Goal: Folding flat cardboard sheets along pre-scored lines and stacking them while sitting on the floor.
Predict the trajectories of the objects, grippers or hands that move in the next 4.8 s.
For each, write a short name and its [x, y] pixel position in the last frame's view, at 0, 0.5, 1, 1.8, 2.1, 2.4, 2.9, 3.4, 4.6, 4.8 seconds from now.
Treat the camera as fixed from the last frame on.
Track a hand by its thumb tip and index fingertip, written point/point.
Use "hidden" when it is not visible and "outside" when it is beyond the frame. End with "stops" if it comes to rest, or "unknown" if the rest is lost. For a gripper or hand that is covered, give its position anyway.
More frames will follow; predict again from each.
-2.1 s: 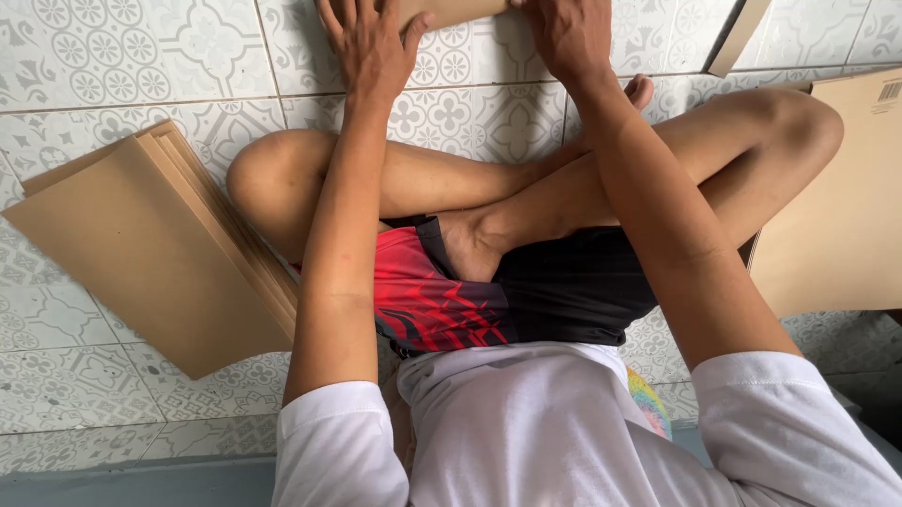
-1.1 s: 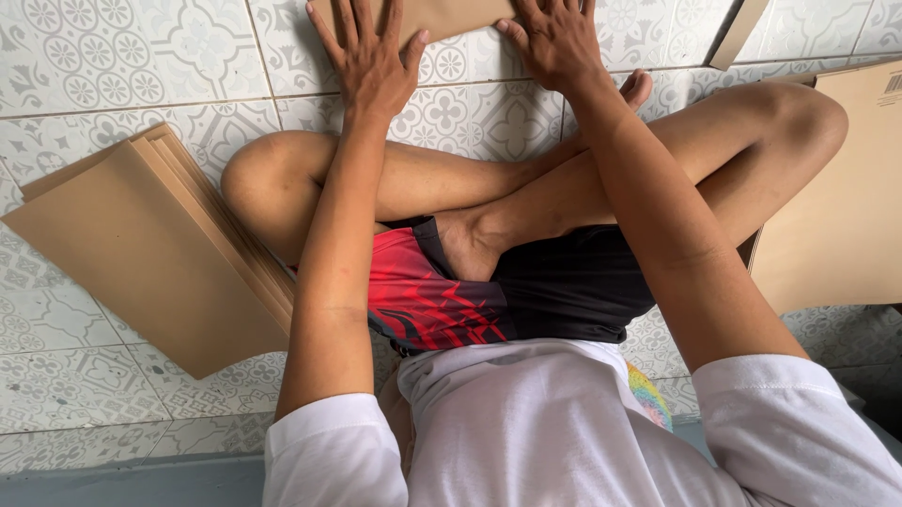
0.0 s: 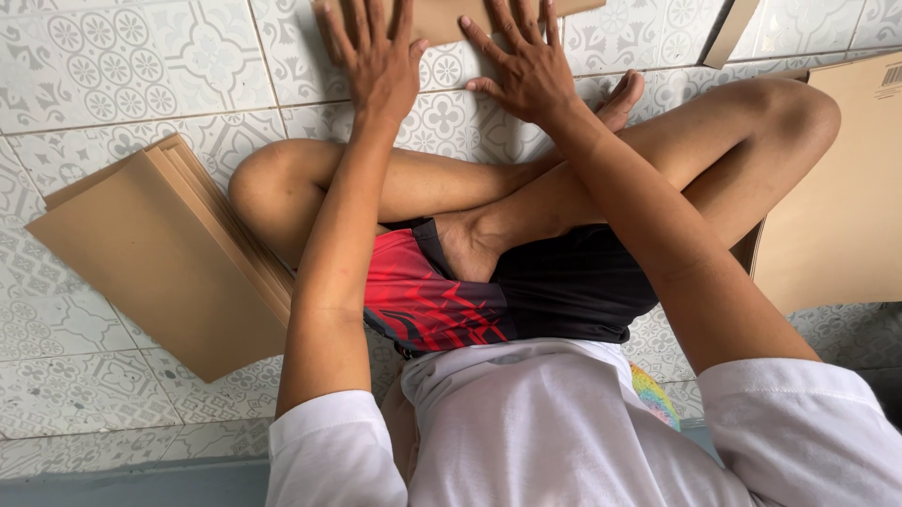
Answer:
folded brown cardboard sheet: [451, 18] [460, 13] [445, 16] [472, 10] outside [473, 2] [473, 14] [476, 13] [475, 7] outside
left hand: [427, 37]/outside [479, 64]/[454, 11] [390, 67]/[349, 18] [360, 32]/outside unknown
right hand: [462, 84]/[462, 16] [462, 77]/[468, 8] [466, 87]/[473, 9] outside outside [518, 1]/outside [510, 43]/outside [495, 56]/outside [577, 8]/outside outside

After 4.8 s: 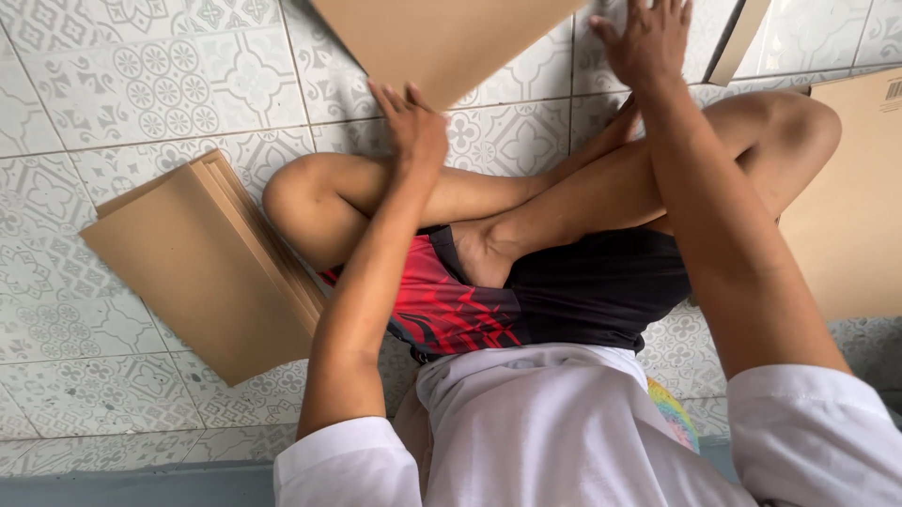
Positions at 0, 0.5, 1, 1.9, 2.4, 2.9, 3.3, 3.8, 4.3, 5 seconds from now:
folded brown cardboard sheet: [444, 32] [479, 61] [487, 64] [496, 65] [494, 67] [492, 65] [464, 79] [225, 266] [159, 354] [182, 341]
left hand: [449, 114]/[410, 87] [453, 80]/[423, 29] [431, 70]/[409, 26] [439, 71]/[416, 51] [451, 68]/[445, 51] [431, 69]/[406, 32] [325, 90]/[342, 75] [151, 303]/[106, 287] [135, 393]/[104, 388] [167, 359]/[122, 348]
right hand: [588, 19]/outside [522, 84]/[535, 19] [536, 58]/outside [559, 22]/outside [540, 32]/outside [547, 21]/outside [554, 22]/outside [254, 185]/[247, 171] [209, 331]/[163, 292] [226, 322]/[178, 302]

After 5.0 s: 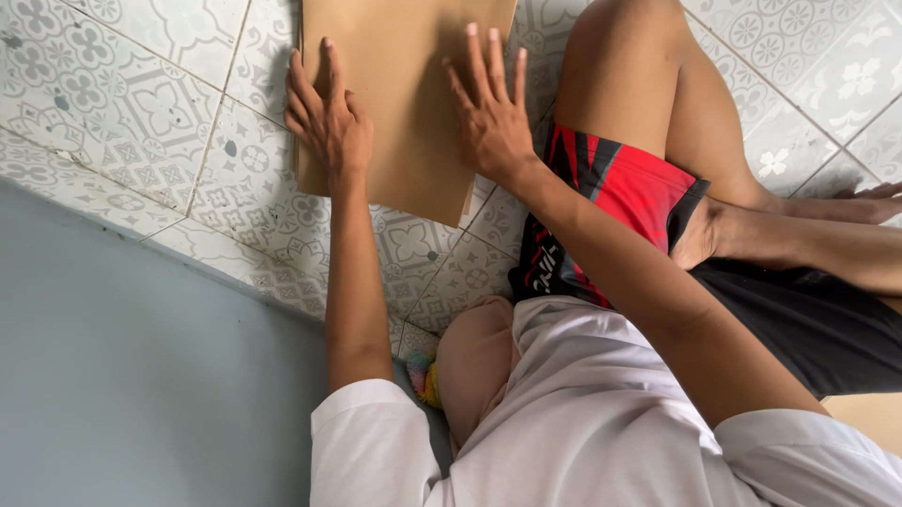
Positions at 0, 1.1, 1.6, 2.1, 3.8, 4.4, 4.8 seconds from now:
folded brown cardboard sheet: [399, 96] [382, 110] [397, 69] [382, 72] [432, 27] outside outside
left hand: [344, 99]/[328, 44] [366, 68]/[328, 35] [366, 92]/[333, 53] [362, 87]/[326, 51] [393, 147]/[347, 147] [750, 131]/[769, 103] outside
right hand: [465, 117]/[452, 52] [328, 42]/[347, 43] unknown

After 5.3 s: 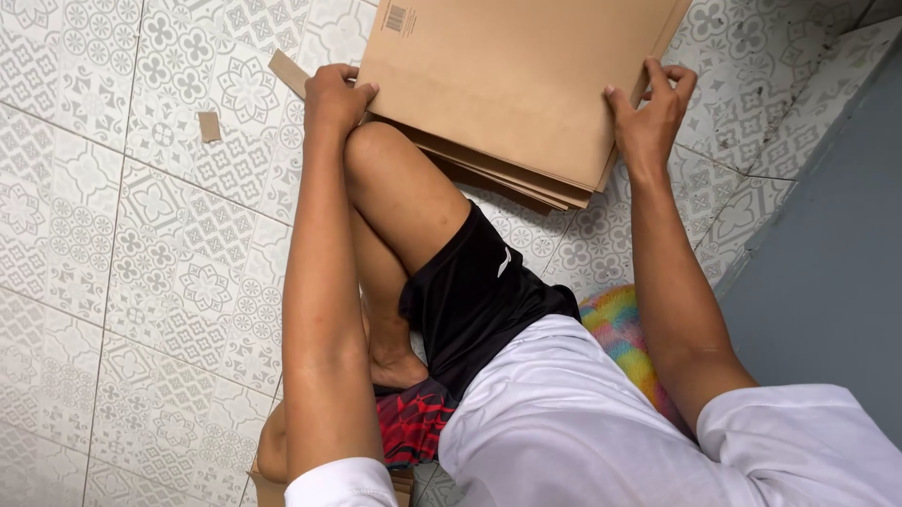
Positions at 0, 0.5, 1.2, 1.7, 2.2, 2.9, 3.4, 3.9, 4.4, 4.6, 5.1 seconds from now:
bundle of flat cardboard sheets: [514, 70] [531, 59] [552, 36] [356, 26] [78, 200] [193, 277] [214, 269] [176, 297] [185, 286] [185, 295] [181, 306]
left hand: [370, 92]/[360, 82] [401, 53]/[390, 39] [434, 37]/[433, 31] unknown
right hand: [612, 92]/[648, 62] [626, 98]/[665, 75] [633, 86]/[683, 68] outside [292, 22]/outside [322, 174]/[318, 141] [337, 169]/[321, 131] [326, 163]/[301, 131] [336, 175]/[332, 125] [345, 162]/[323, 118] [348, 152]/[345, 141]

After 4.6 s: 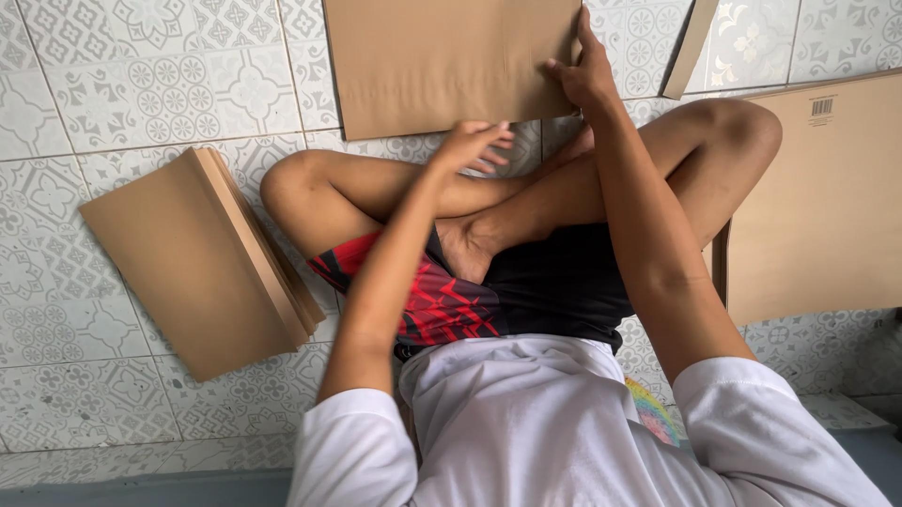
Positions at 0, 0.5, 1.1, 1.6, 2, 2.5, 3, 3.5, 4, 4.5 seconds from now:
bundle of flat cardboard sheets: [451, 59] [442, 67] [451, 105] stops
creased brown cardboard sheet: hidden hidden [457, 77] [460, 76] [464, 77] [464, 81] [468, 86] [453, 68] [496, 61] [476, 55]
left hand: [498, 124]/[503, 136] [359, 105]/[346, 99] [355, 93]/[342, 74] [347, 96]/[340, 63] [347, 94]/[345, 63] [360, 93]/[349, 68] [368, 101]/[361, 93] [360, 73]/[333, 48] [431, 106]/[399, 79] [414, 103]/[386, 79]
right hand: [548, 69]/[582, 11] [553, 61]/[561, 49] [570, 53]/[579, 52] [582, 48]/[583, 56] [586, 51]/[587, 53] [572, 46]/[581, 33] [572, 49]/[574, 44] [559, 42]/[563, 38] [495, 83]/[480, 90] [547, 56]/[548, 43]

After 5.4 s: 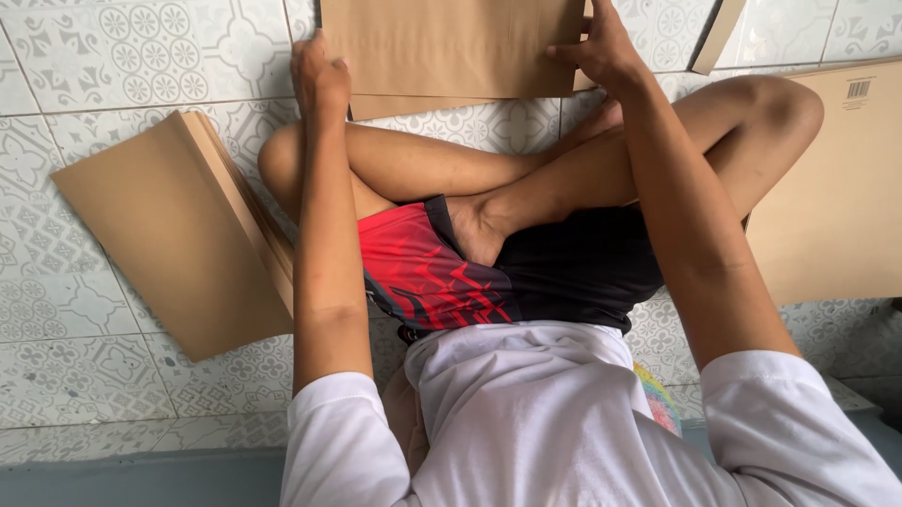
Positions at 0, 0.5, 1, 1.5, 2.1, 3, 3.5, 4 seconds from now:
left hand: [335, 66]/[321, 33] [346, 70]/[328, 37] [354, 69]/[333, 14] [379, 93]/[366, 29] [373, 62]/[362, 36] [363, 40]/[358, 36] [372, 48]/[368, 43] [355, 34]/[351, 29]
right hand: [555, 57]/outside [550, 32]/[560, 4] [573, 27]/[581, 0] [563, 69]/[557, 7] [566, 32]/outside unknown

